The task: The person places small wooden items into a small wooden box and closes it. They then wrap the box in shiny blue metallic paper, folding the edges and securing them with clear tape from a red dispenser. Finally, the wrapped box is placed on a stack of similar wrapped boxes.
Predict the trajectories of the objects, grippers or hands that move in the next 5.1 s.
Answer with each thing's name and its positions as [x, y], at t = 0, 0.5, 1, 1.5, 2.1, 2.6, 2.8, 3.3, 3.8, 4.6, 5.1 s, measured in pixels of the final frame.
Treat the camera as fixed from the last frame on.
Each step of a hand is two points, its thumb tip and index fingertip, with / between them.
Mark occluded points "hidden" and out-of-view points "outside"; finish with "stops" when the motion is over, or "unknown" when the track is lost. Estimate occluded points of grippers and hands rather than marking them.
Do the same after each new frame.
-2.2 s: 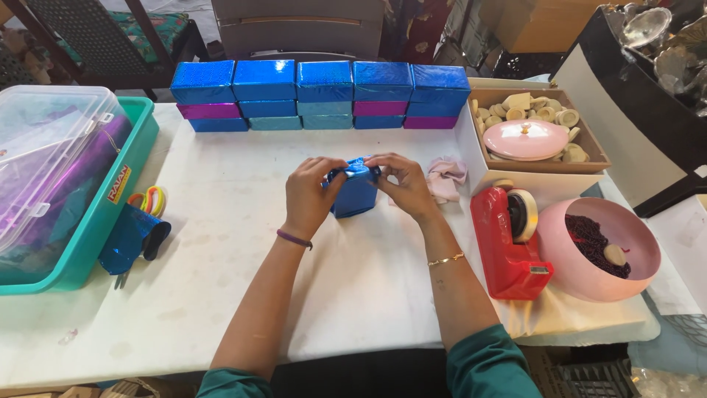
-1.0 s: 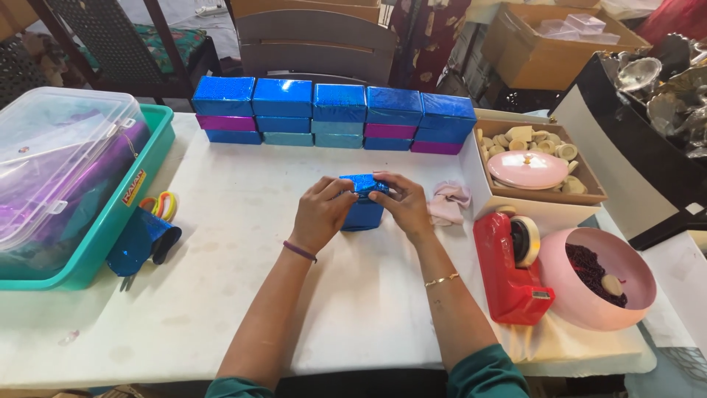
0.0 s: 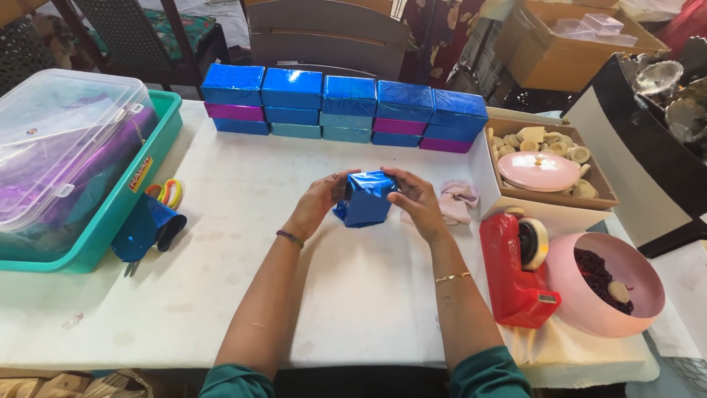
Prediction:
left hand: [337, 174]/[360, 171] [346, 177]/[357, 176] [352, 178]/[360, 179] [356, 185]/[365, 176] [354, 182]/[361, 176] [358, 180]/[350, 179] [359, 181]/[356, 178] [363, 189]/[361, 180] [371, 195]/[361, 180] [361, 194]/[354, 162] [344, 184]/[339, 157]
right hand: [385, 199]/[385, 171] [401, 185]/[383, 169] [396, 180]/[384, 169] [390, 186]/[385, 165] [392, 186]/[382, 179] [392, 190]/[388, 177] [391, 188]/[388, 177] [376, 192]/[377, 179] [404, 166]/[410, 160] [378, 178]/[389, 158] [362, 187]/[365, 172]

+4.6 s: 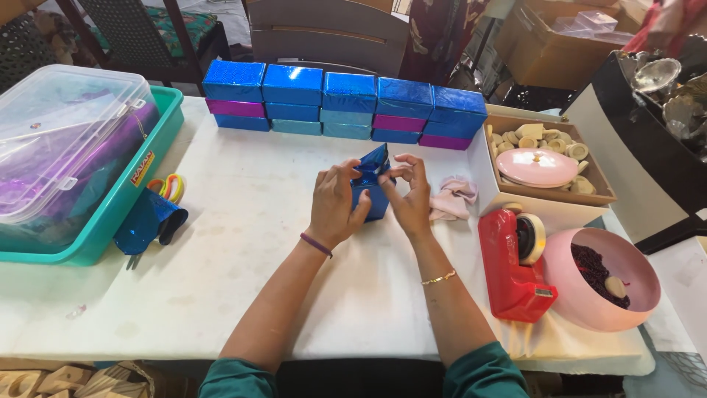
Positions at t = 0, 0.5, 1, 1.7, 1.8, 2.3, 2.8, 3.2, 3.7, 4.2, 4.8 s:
left hand: [366, 194]/[359, 161] [349, 183]/[344, 156] [353, 185]/[351, 159] [382, 162]/[373, 138] [380, 162]/[376, 151] [371, 191]/[364, 153] [364, 193]/[370, 171] [361, 188]/[367, 175] [358, 184]/[364, 180] [370, 181]/[365, 157] [375, 194]/[366, 163]
right hand: [383, 177]/[394, 157] [367, 186]/[371, 171] [369, 188]/[380, 172] [368, 189]/[374, 177] [365, 189]/[375, 178] [370, 192]/[372, 180] [367, 188]/[373, 181] [378, 181]/[379, 174] [379, 190]/[377, 179] [378, 191]/[377, 182] [381, 188]/[383, 173]

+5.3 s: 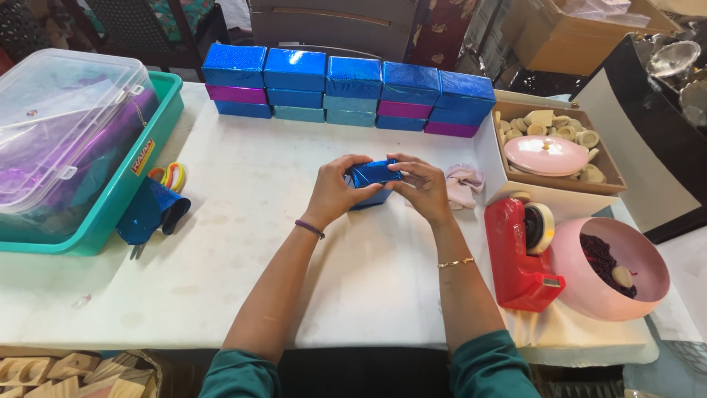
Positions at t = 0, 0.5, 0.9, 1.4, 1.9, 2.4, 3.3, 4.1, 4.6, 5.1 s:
piece of clear tape: hidden hidden hidden hidden hidden hidden [549, 262] [489, 273] [373, 174] [370, 173]
left hand: [379, 186]/[370, 161] [384, 188]/[374, 163] [379, 181]/[367, 158] [367, 179]/[357, 158] [366, 178]/[357, 157] [367, 177]/[357, 156] [368, 181]/[358, 158] [369, 180]/[355, 156] [362, 176]/[362, 163] [364, 178]/[364, 166]
right hand: [387, 184]/[389, 166] [386, 189]/[399, 157] [385, 179]/[393, 162] [375, 180]/[384, 161] [386, 174]/[394, 153] [548, 264]/[559, 264] [558, 276]/[557, 270] [493, 282]/[496, 273] [379, 176]/[392, 158] [379, 173]/[399, 165]

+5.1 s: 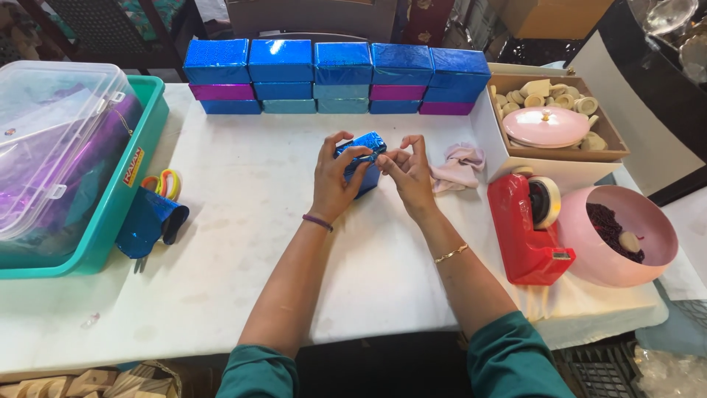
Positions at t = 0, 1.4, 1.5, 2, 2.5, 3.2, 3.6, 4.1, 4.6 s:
right hand: [381, 157]/[401, 147] [378, 165]/[394, 153] [379, 163]/[396, 152] [380, 159]/[398, 152] [376, 158]/[393, 153] [376, 156]/[392, 150] [371, 152]/[390, 146] [372, 164]/[392, 158] [370, 173]/[384, 153]

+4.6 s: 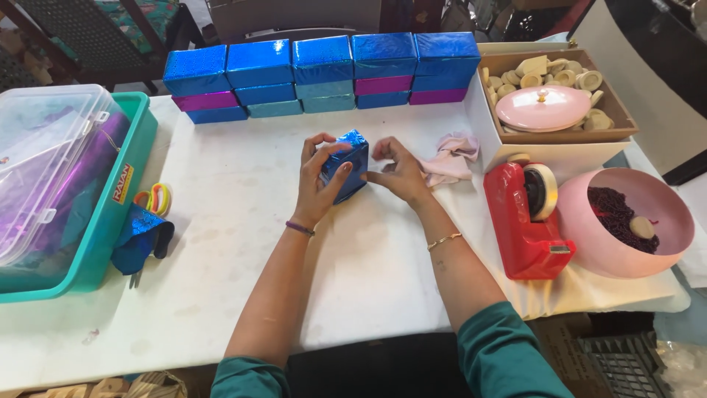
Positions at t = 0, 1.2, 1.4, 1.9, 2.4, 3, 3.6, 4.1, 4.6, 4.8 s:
small box in shiny blue wrapping paper: [347, 166] [382, 148] [373, 146] [356, 168] [373, 150] [371, 152] [360, 157] [353, 164] stops
left hand: [350, 165]/[346, 149] [350, 179]/[345, 154] [323, 163]/[321, 134] [343, 182]/[325, 133] [354, 166]/[335, 162] [359, 168]/[343, 174] [362, 175]/[351, 146] [346, 164]/[341, 151] [336, 158]/[341, 150] [335, 154]/[319, 130]
right hand: [362, 176]/[375, 154] [380, 170]/[385, 143] [373, 176]/[382, 144] [375, 177]/[374, 148] [385, 167]/[388, 138] [381, 168]/[384, 141] [361, 186]/[365, 159] [354, 191]/[358, 164] [362, 166]/[358, 156] [363, 166]/[359, 154]

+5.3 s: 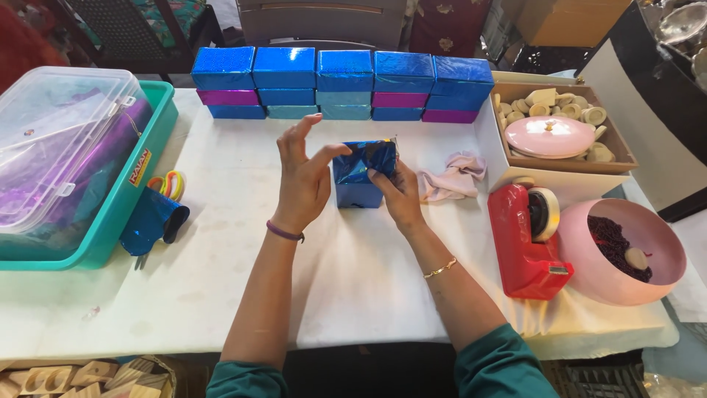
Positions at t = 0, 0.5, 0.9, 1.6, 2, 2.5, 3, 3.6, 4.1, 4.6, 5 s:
left hand: [321, 165]/[344, 150] [335, 157]/[329, 137] [354, 162]/[356, 147] [351, 163]/[353, 150] [349, 164]/[344, 152] [342, 161]/[342, 150] [342, 159]/[337, 141] [317, 153]/[332, 132] [336, 160]/[336, 140] [348, 170]/[337, 142] [355, 171]/[347, 145]
right hand: [372, 172]/[370, 162] [369, 176]/[367, 166] [366, 173]/[366, 163] [396, 138]/[412, 123] [358, 166]/[377, 140] [350, 158]/[364, 152] [350, 167]/[368, 134] [356, 156]/[364, 144] [356, 159]/[365, 149] [370, 148]/[377, 119] [347, 145]/[354, 97]

